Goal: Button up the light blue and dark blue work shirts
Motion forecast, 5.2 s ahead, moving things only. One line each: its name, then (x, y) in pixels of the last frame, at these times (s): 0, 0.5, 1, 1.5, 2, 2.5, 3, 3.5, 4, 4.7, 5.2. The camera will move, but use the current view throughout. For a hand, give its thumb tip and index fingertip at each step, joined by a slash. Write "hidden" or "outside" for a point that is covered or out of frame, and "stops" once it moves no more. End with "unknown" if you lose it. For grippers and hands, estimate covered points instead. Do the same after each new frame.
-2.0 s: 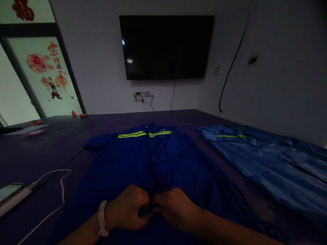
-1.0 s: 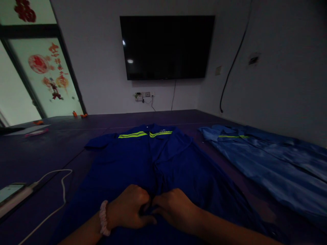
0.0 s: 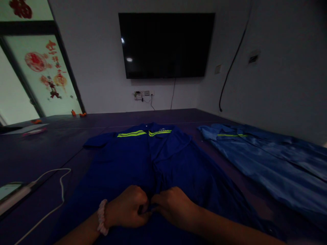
left hand: (146, 216)/(140, 221) (146, 216)/(139, 221) (149, 217)/(141, 216) stops
right hand: (157, 210)/(152, 208) (158, 208)/(157, 210) (158, 209)/(156, 211) (156, 210)/(150, 208) (156, 210)/(153, 211) (158, 212)/(159, 215) (159, 215)/(160, 217) (159, 215)/(160, 217) (159, 216)/(160, 217) stops

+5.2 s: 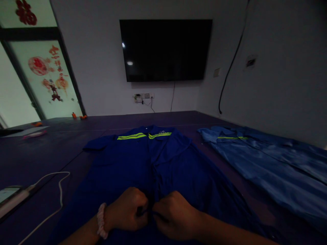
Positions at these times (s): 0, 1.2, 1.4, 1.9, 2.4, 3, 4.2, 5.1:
dark blue work shirt: (153, 178) (153, 178) (154, 178) (153, 177) (153, 177) (153, 177) (152, 162) (151, 160)
left hand: (146, 217)/(140, 219) (150, 235)/(143, 224) outside/(141, 230) outside/(136, 239) (146, 184)/(147, 184) (145, 149)/(148, 147) (149, 144)/(149, 138) (149, 140)/(149, 142)
right hand: (158, 219)/(158, 220) (153, 215)/(161, 222) (154, 213)/(167, 227) (155, 227)/(170, 230) (164, 175)/(159, 178) (155, 143)/(153, 144) (154, 142)/(150, 140) (151, 140)/(152, 141)

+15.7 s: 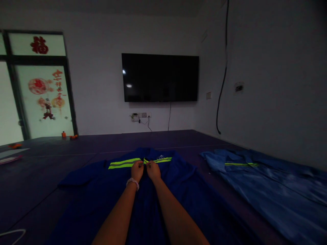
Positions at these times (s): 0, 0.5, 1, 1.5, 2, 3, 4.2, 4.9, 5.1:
right hand: (148, 166)/(146, 166) (148, 166)/(146, 166) (148, 165)/(146, 166) (148, 165)/(147, 166) (147, 165)/(146, 166) (148, 166)/(146, 166) (147, 166)/(146, 167) (147, 170)/(143, 172) (150, 174)/(144, 174)

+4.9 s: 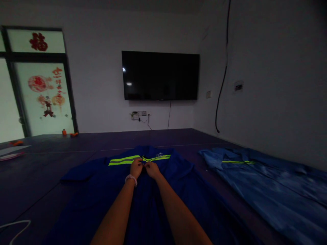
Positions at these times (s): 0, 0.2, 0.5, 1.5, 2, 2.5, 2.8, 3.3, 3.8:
left hand: (142, 165)/(143, 160) (141, 168)/(142, 163) (140, 173)/(142, 170) (142, 178)/(144, 178) (143, 178)/(144, 178) (142, 176)/(144, 177) stops
right hand: (146, 167)/(143, 169) (149, 171)/(143, 171) (148, 175)/(143, 173) (143, 176)/(148, 180) (148, 178)/(147, 178) (148, 175)/(145, 176) (143, 175)/(146, 178) (148, 177)/(145, 176) (149, 173)/(146, 174)

